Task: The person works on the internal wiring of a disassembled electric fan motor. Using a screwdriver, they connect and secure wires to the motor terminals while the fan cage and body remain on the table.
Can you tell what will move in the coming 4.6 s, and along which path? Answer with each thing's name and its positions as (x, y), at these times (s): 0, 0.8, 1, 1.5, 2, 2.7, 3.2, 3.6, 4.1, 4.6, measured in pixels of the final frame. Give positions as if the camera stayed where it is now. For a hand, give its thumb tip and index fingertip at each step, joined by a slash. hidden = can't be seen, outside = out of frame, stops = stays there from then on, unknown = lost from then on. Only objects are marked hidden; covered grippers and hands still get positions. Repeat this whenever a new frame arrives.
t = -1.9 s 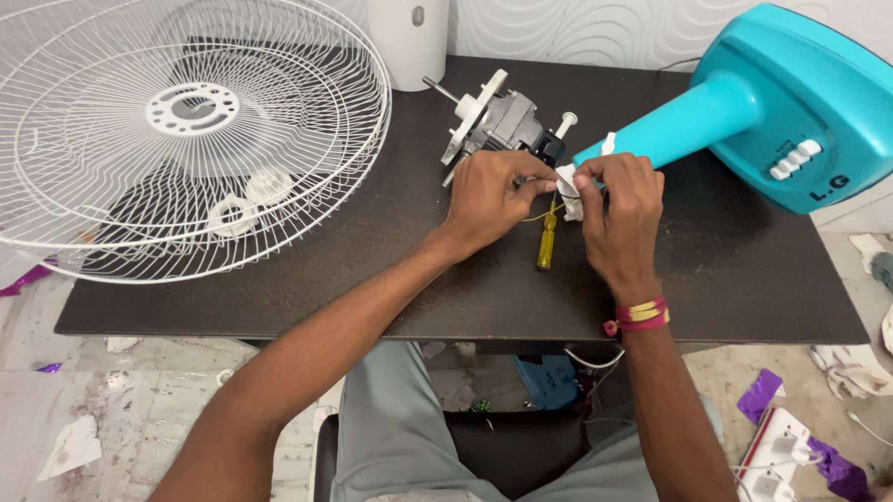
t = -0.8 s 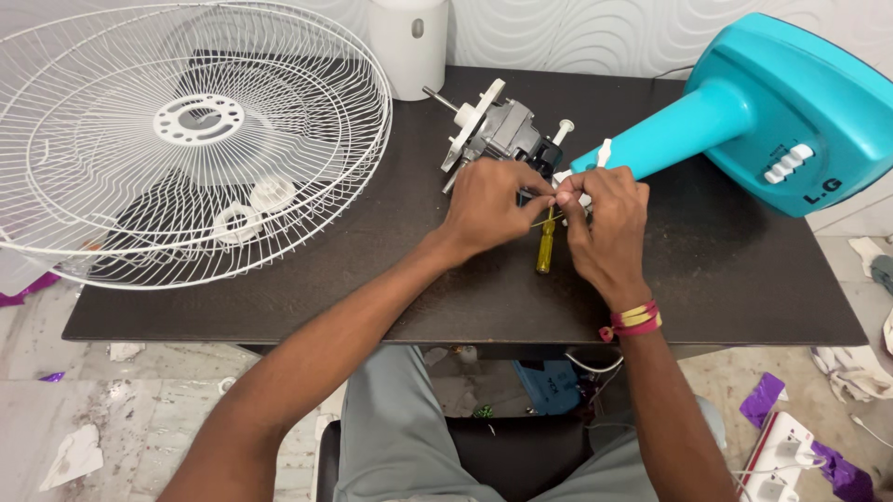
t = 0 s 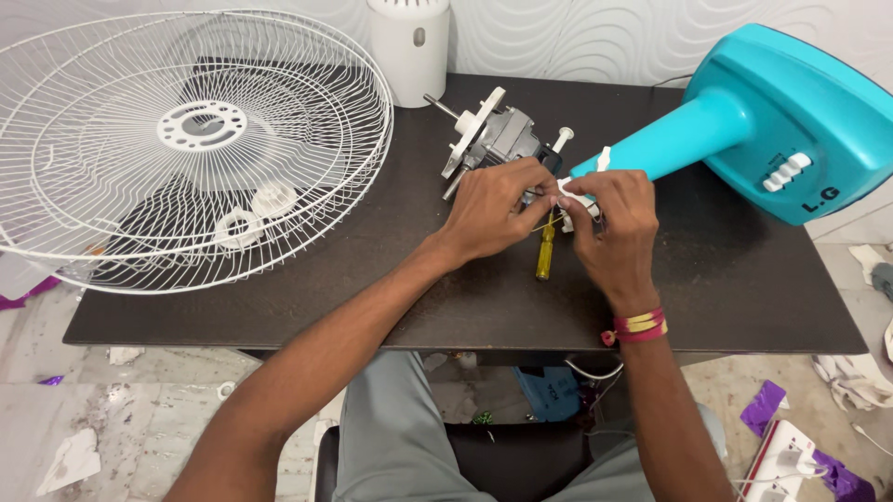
left hand: (554, 199)/(549, 191) (554, 202)/(548, 195) (552, 196)/(552, 179) (503, 214)/(529, 210) (504, 223)/(528, 210) (540, 206)/(544, 197) (551, 186)/(555, 176) (547, 167)/(543, 169) (547, 167)/(547, 168) (541, 159)/(541, 164)
right hand: (563, 196)/(571, 188) (601, 180)/(581, 200) (663, 169)/(629, 174) (681, 196)/(669, 191) (612, 237)/(622, 230) (589, 230)/(596, 220) (561, 185)/(572, 181) (579, 177)/(595, 171) (579, 189)/(579, 169) (572, 195)/(573, 187)

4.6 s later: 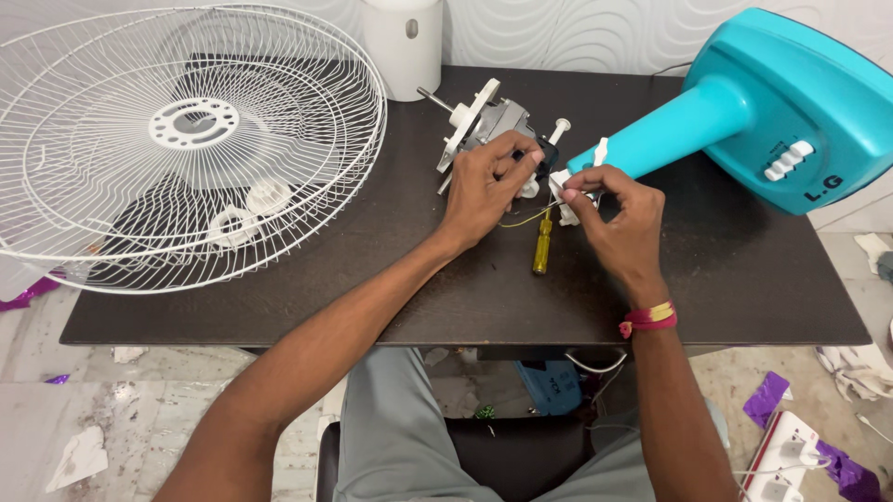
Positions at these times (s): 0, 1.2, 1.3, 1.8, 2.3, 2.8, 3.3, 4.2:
left hand: (537, 155)/(537, 160) (501, 207)/(508, 191) (516, 198)/(514, 187) (537, 168)/(546, 167) (553, 159)/(559, 151) (559, 171)/(557, 159) (559, 174)/(561, 167) (559, 174)/(557, 172)
right hand: (568, 191)/(569, 183) (593, 181)/(595, 161) (607, 178)/(605, 162) (589, 176)/(578, 181) (577, 178)/(574, 162) (575, 177)/(577, 168) (568, 178)/(571, 173) (564, 180)/(581, 171)

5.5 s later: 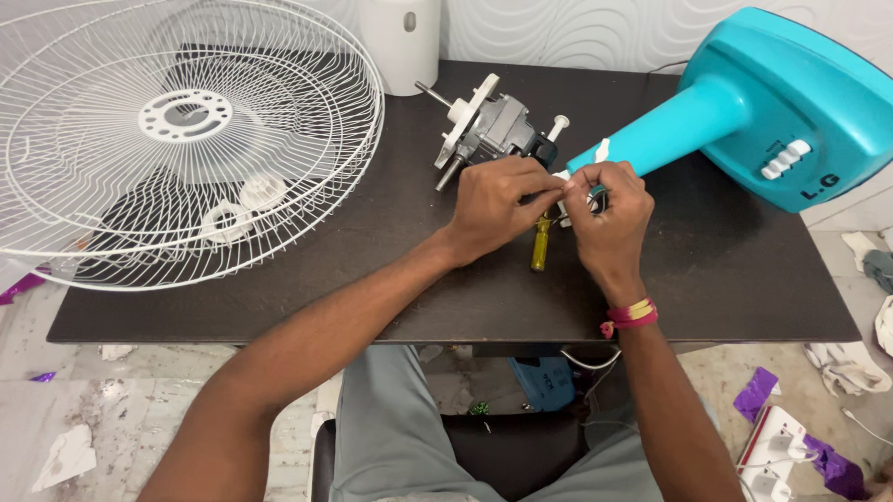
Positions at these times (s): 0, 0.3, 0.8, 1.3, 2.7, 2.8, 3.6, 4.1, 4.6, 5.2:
right hand: (571, 185)/(578, 188) (569, 182)/(571, 180) (565, 189)/(568, 182) (560, 194)/(560, 187) (567, 191)/(575, 185) (566, 191)/(576, 187) (565, 196)/(572, 190) (570, 193)/(573, 190) (565, 196)/(573, 191) (586, 180)/(595, 178)

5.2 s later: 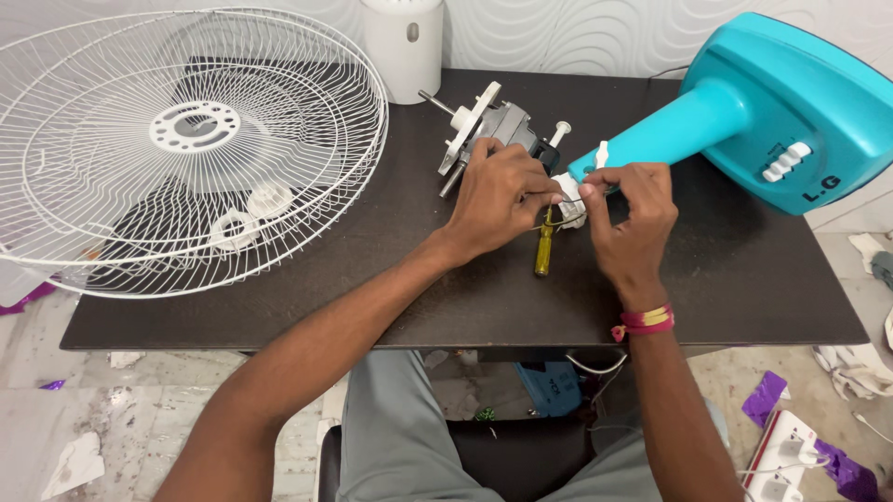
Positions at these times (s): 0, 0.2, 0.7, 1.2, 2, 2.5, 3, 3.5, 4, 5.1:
right hand: (583, 184)/(592, 182) (575, 192)/(577, 185) (569, 199)/(571, 195) (566, 196)/(576, 192) (599, 183)/(590, 198) (569, 198)/(573, 188) (566, 196)/(575, 195) (576, 187)/(580, 184) (561, 195)/(574, 189) (565, 197)/(576, 196)

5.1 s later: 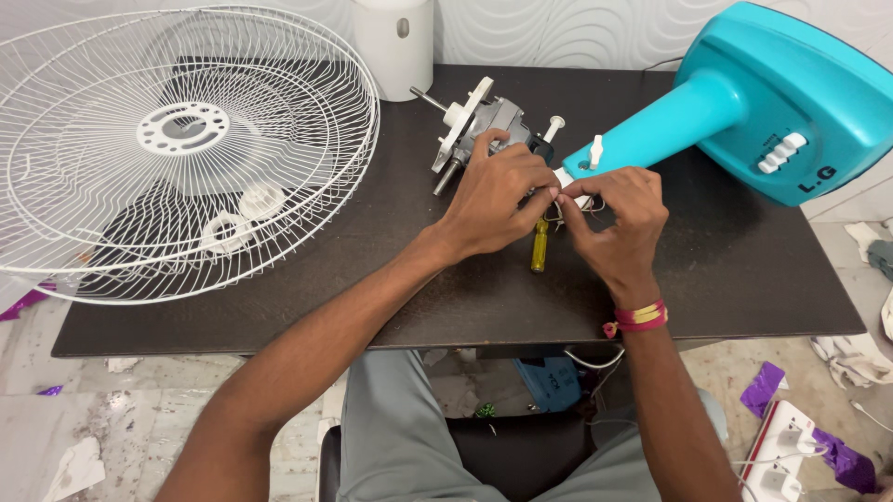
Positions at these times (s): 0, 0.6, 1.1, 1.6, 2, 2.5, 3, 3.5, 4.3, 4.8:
left hand: (551, 191)/(550, 195) (548, 203)/(540, 202) (543, 189)/(537, 189) (536, 162)/(530, 162) (481, 204)/(496, 187) (478, 233)/(478, 218) (508, 218)/(504, 206) (509, 179)/(503, 172) (507, 162)/(514, 158) (505, 165)/(513, 164)
right hand: (561, 194)/(572, 193) (548, 210)/(568, 193) (558, 199)/(563, 185) (661, 170)/(642, 162) (598, 224)/(605, 203) (587, 218)/(601, 200) (573, 235)/(582, 220) (589, 212)/(591, 208) (612, 205)/(617, 190) (646, 212)/(634, 217)

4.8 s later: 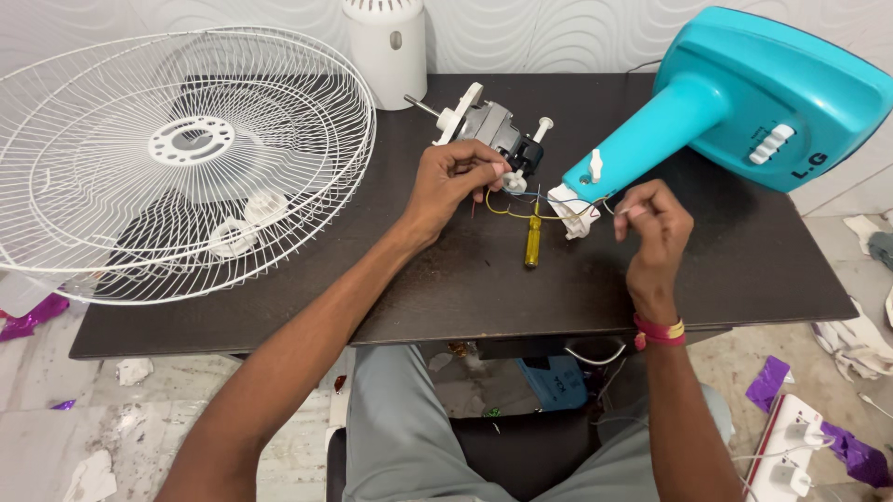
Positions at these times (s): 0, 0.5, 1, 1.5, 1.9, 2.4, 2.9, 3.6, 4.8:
yellow-handled screwdriver: (533, 237) (533, 237) (533, 237) (533, 237) (520, 237) (548, 197) (535, 185) stops
bunch of thin coloured motor wires: (532, 205) (530, 206) (528, 205) (521, 206) (513, 201) (503, 191) (502, 184) stops
left hand: (499, 167)/(506, 165) (504, 170)/(509, 166) (476, 173)/(487, 153) (477, 198)/(486, 173) (484, 218)/(489, 203) (494, 222)/(498, 220) stops
right hand: (635, 207)/(625, 212) (578, 240)/(579, 239) (575, 248)/(576, 250) (554, 254)/(541, 233) (522, 244)/(524, 227) (555, 198)/(545, 189) (549, 172)/(545, 143) (545, 168)/(540, 138) (543, 174)/(535, 145)

